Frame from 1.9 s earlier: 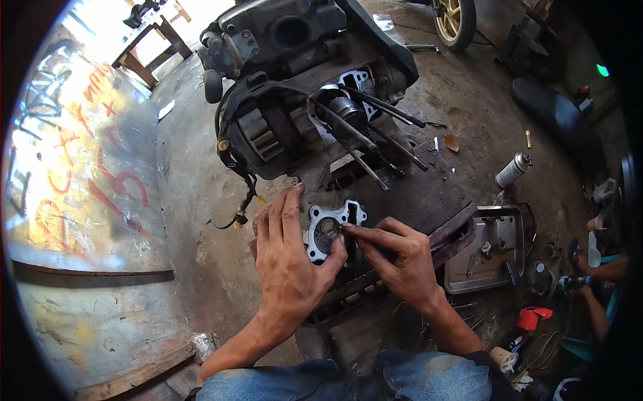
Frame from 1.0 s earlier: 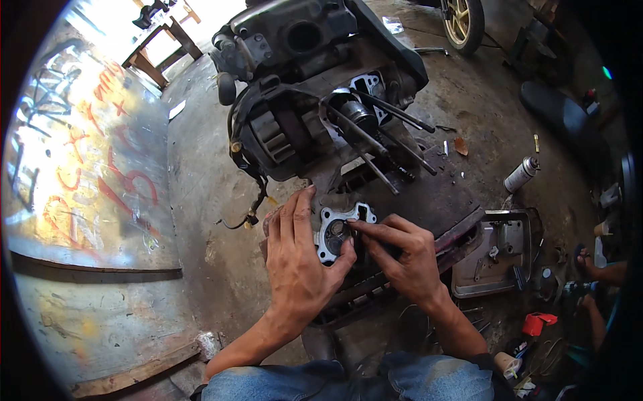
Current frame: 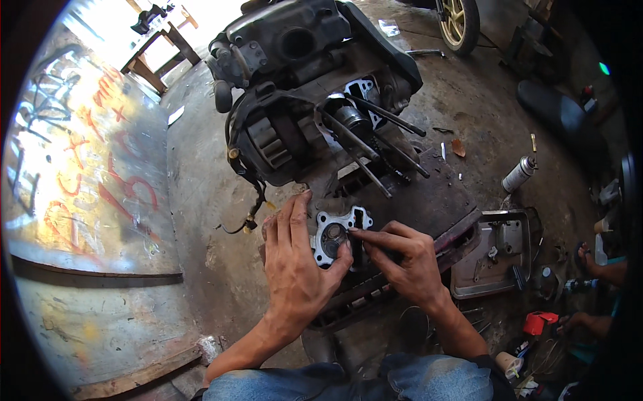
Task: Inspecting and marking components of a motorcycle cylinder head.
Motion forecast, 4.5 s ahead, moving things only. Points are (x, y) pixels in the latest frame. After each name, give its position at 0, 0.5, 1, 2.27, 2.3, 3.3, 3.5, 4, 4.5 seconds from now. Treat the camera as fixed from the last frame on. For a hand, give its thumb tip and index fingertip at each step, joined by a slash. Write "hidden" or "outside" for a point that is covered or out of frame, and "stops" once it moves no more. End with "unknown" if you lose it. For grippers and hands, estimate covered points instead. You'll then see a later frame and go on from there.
small blue-handled screwdriver: (386, 251) (376, 250) (378, 239) (375, 240) (376, 240) (378, 243) (377, 240) (365, 235) (392, 244)
right hand: (365, 248)/(354, 227) (358, 249)/(345, 228) (361, 238)/(348, 217) (358, 239)/(345, 218) (357, 240)/(344, 218) (360, 241)/(346, 221) (357, 236)/(342, 216) (347, 235)/(324, 215) (370, 246)/(360, 222)

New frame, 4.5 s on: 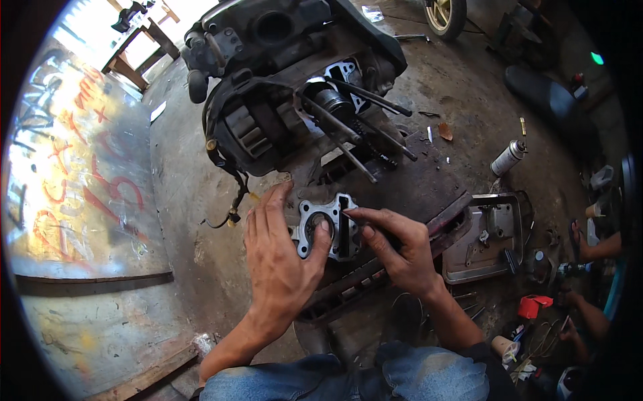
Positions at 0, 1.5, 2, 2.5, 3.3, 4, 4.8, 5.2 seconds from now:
small blue-handled screwdriver: (384, 233) (369, 218) (368, 221) (372, 221) (373, 220) (371, 223) (371, 224) (370, 231)
left hand: (322, 229)/(286, 184) (299, 218)/(281, 184) stops
right hand: (361, 234)/(350, 210) (349, 221)/(347, 211) (344, 226)/(345, 216) (348, 225)/(350, 214) (351, 220)/(354, 209) (346, 225)/(349, 213) (347, 227)/(350, 215) (348, 233)/(352, 221)

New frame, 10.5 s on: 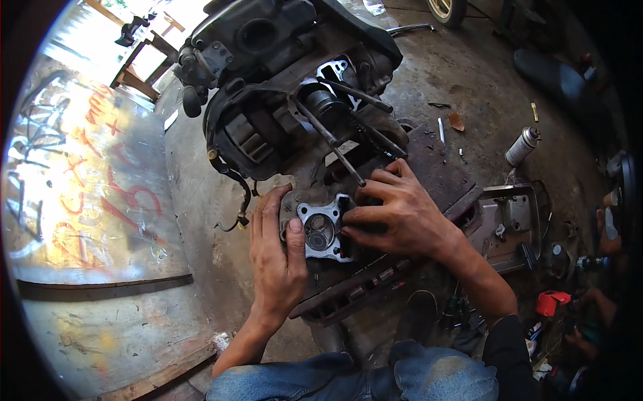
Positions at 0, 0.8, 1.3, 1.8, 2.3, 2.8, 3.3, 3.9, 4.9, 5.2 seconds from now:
small blue-handled screwdriver: (373, 228) (370, 225) (366, 215) (360, 211) (362, 210) (366, 215) (368, 217) (368, 222) (368, 226) (366, 236)
right hand: (350, 232)/(352, 220) (350, 228)/(353, 215) (347, 226)/(351, 211) (343, 228)/(343, 211) (348, 227)/(346, 209) (350, 230)/(349, 213) (351, 233)/(349, 214) (348, 234)/(346, 218) (346, 238)/(344, 221) (346, 240)/(344, 225)

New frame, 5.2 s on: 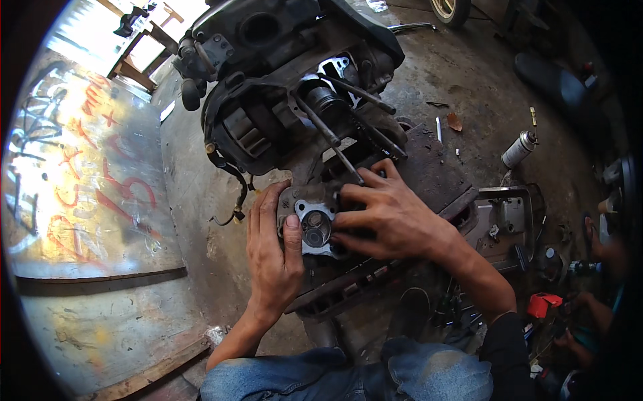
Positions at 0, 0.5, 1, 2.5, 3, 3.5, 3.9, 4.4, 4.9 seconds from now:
small blue-handled screwdriver: (362, 233) (363, 231) (365, 229) (362, 238) (369, 227) (401, 221) (411, 217) (426, 231) (420, 229)
right hand: (341, 237)/(340, 221) (342, 234)/(341, 218) (344, 234)/(343, 219) (341, 241)/(342, 227) (349, 233)/(346, 219) (388, 225)/(389, 204) (395, 226)/(403, 182) (401, 228)/(401, 209) (404, 230)/(396, 207)

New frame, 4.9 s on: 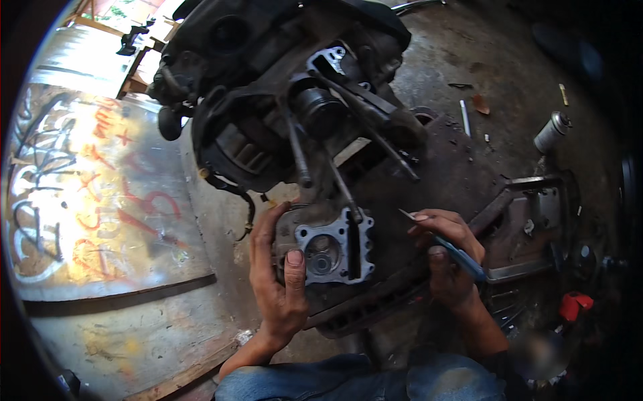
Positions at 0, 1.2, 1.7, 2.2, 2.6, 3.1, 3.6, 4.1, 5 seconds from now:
metal cylinder head: (329, 248) (331, 284) (336, 286) (334, 286) (336, 283) (330, 285) (330, 282) (324, 279) (323, 269)
small blue-handled screwdriver: (449, 248) (457, 245) (452, 249) (412, 297) (397, 300) (392, 309) (400, 291) (389, 319) (388, 306)
left hand: (293, 249)/(280, 207) (301, 271)/(297, 234) (307, 273)/(301, 233) (307, 271)/(304, 233) (309, 269)/(307, 233) (304, 265)/(302, 231) (304, 261)/(304, 230) (297, 253)/(303, 225) (293, 236)/(306, 218)
right hand: (429, 251)/(422, 219) (437, 245)/(428, 221) (413, 249)/(423, 228) (368, 319)/(374, 286) (352, 311)/(362, 287) (348, 310)/(357, 290) (356, 303)/(360, 284) (348, 307)/(343, 293) (344, 299)/(335, 283)

